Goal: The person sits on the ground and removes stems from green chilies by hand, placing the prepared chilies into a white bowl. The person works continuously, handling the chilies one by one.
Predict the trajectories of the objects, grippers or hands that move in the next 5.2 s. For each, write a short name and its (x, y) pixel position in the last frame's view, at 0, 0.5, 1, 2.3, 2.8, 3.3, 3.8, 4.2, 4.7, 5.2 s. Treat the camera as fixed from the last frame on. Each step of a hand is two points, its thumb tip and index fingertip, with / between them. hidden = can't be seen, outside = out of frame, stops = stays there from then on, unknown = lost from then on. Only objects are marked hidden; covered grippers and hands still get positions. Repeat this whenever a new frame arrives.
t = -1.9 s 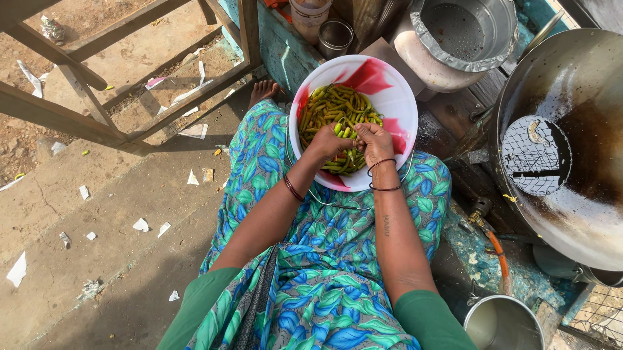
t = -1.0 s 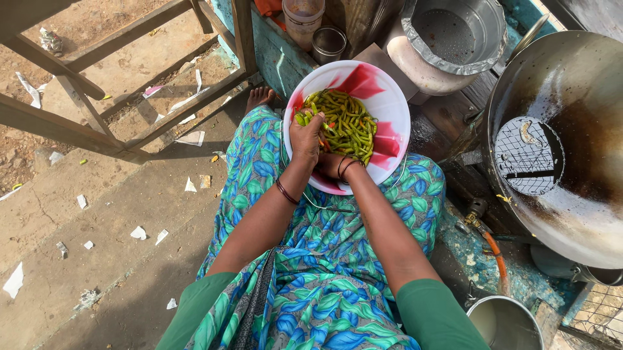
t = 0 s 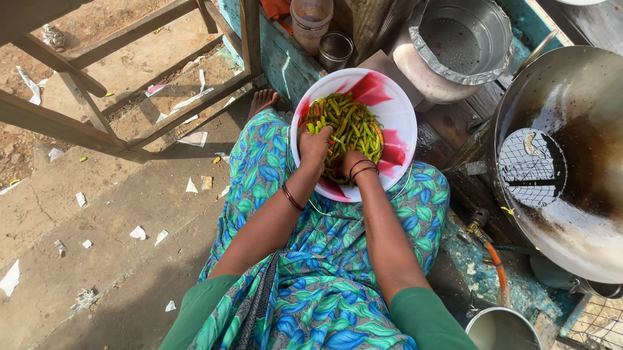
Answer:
bunch of green chilies: (315, 126) (333, 138) (332, 138) (323, 129) (323, 129) (333, 136) (334, 138) (318, 128) (325, 131) (336, 139)
left hand: (331, 127)/(324, 117) (347, 143)/(345, 139) (344, 146)/(345, 142) (340, 130)/(330, 123) (338, 131)/(330, 119) (345, 141)/(343, 136) (348, 147)/(349, 139) (334, 130)/(329, 119) (340, 134)/(336, 124) (347, 147)/(346, 136)
right hand: (336, 167)/(337, 161) (374, 132)/(370, 132) (376, 126)/(366, 133) (344, 138)/(338, 132) (340, 145)/(340, 141) (348, 133)/(349, 133) (346, 130)/(344, 130) (327, 169)/(325, 153) (349, 131)/(357, 124) (347, 127)/(348, 132)

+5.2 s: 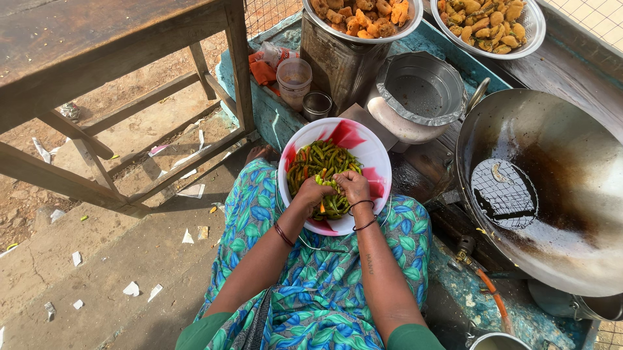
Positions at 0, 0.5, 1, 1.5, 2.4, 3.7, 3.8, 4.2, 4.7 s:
bunch of green chilies: (324, 182) (310, 171) (311, 174) (320, 176) (320, 179) (331, 187) (341, 183) (349, 188) outside
left hand: (335, 188)/(334, 178) (322, 173)/(318, 165) (324, 176)/(319, 167) (333, 176)/(328, 168) (330, 179)/(327, 173) (344, 188)/(333, 183) (341, 183)/(334, 177) (326, 176)/(327, 173) (319, 178)/(319, 174)
right hand: (334, 170)/(336, 175) (309, 217)/(309, 204) (349, 168)/(347, 162) (337, 178)/(336, 175) (339, 182)/(338, 178) (327, 196)/(322, 176) (332, 184)/(333, 169) (349, 178)/(355, 172) outside

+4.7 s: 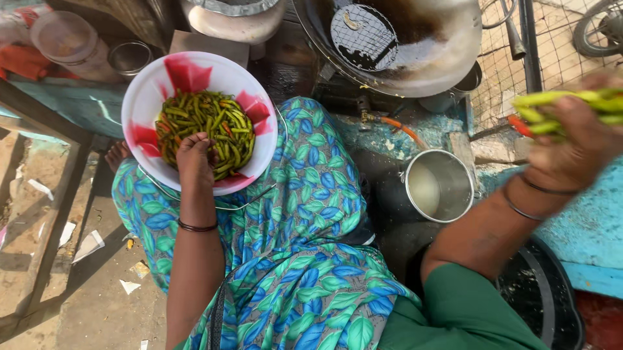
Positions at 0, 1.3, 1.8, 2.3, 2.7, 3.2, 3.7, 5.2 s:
left hand: (206, 137)/(203, 133) (211, 115)/(209, 111) (195, 127)/(177, 112) (223, 133)/(219, 125) (241, 146)/(226, 130) (239, 148)/(229, 135) (228, 138)/(215, 136) (233, 131)/(231, 129)
right hand: (538, 111)/(584, 92) (209, 121)/(188, 100) (240, 153)/(233, 148) (236, 128)/(231, 119) (245, 136)/(226, 120) (233, 136)/(222, 124) (202, 110)/(181, 102) (240, 104)/(233, 111)

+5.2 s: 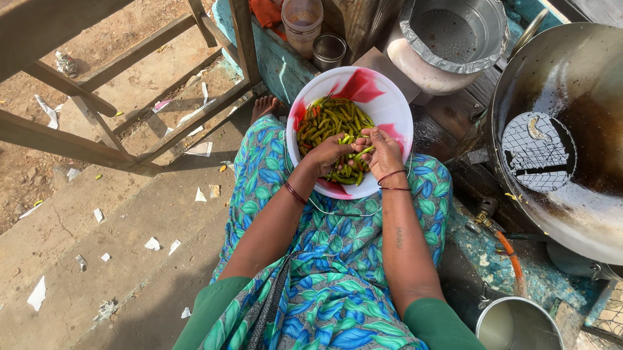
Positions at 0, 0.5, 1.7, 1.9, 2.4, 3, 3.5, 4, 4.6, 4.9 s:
bunch of green chilies: (346, 142) (318, 129) (332, 131) (333, 130) (326, 128) (317, 124) (327, 130) (319, 126) (324, 128) (311, 125)
left hand: (354, 145)/(354, 142) (329, 131)/(329, 128) (347, 135)/(342, 134) (346, 137)/(342, 136) (339, 130)/(336, 126) (330, 120)/(324, 115) (345, 135)/(343, 133) (330, 124)/(329, 119) (337, 128)/(326, 118) (324, 120)/(319, 114)
right hand: (377, 129)/(367, 130) (344, 155)/(348, 145) (355, 140)/(354, 134) (360, 135)/(363, 130) (361, 131)/(364, 131) (338, 161)/(338, 154) (357, 135)/(350, 131) (348, 164)/(350, 155) (344, 140)/(343, 139) (327, 159)/(324, 150)

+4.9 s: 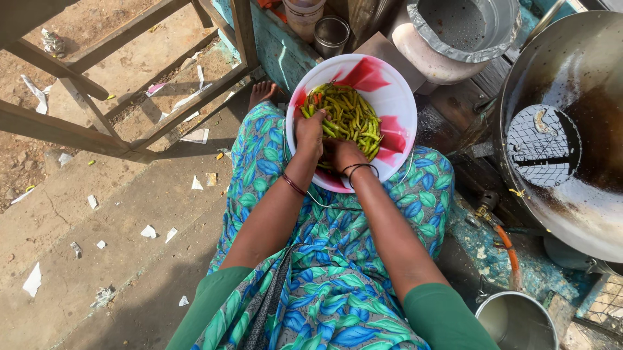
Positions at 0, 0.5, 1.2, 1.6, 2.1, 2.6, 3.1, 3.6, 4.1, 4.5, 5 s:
bunch of green chilies: (311, 113) (313, 112) (316, 114) (323, 116) (339, 127) (315, 112) (335, 117) (342, 118) (359, 119) (383, 126) hidden
left hand: (325, 108)/(319, 101) (328, 113)/(323, 103) (332, 117)/(321, 102) (336, 121)/(325, 106) (347, 137)/(342, 123) (330, 110)/(321, 101) (350, 121)/(343, 107) (356, 127)/(345, 109) (370, 103)/(362, 98) (333, 89)/(342, 96) (328, 82)/(332, 88)
right hand: (326, 148)/(324, 139) (352, 132)/(354, 127) (355, 124)/(355, 119) (352, 120)/(355, 119) (351, 122)/(348, 127) (341, 134)/(339, 122) (358, 120)/(355, 124) (361, 137)/(357, 133) (350, 131)/(357, 103) (375, 131)/(386, 111) outside

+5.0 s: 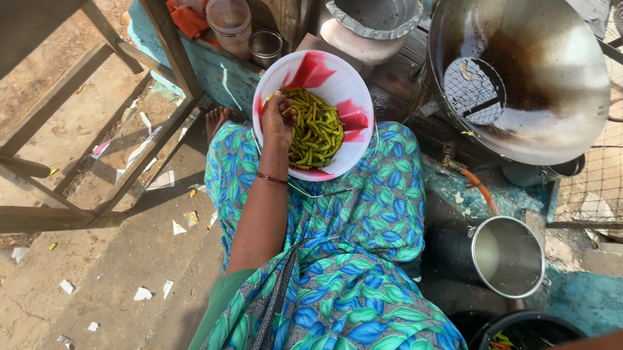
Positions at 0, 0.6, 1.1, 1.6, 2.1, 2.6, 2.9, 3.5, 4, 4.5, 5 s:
bunch of green chilies: hidden hidden hidden hidden hidden hidden (269, 115) (291, 122) (271, 119) (278, 119) (289, 125)
left hand: (277, 90)/(282, 95) (285, 95)/(286, 100) (286, 111)/(285, 114) (279, 115)/(283, 115) (289, 115)/(291, 117) (296, 119)/(297, 114) (278, 113)/(273, 110) (303, 117)/(300, 119) (281, 110)/(282, 111) (286, 114)/(279, 109) (296, 112)/(285, 110)
right hand: (589, 224)/(611, 199) (498, 197)/(504, 165) (312, 141)/(311, 137) (303, 115)/(301, 113) (306, 121)/(304, 118) (306, 115)/(304, 109) (295, 158)/(291, 145) (303, 120)/(303, 113) (303, 128)/(302, 129) (316, 118)/(313, 113) (316, 111)/(295, 108)

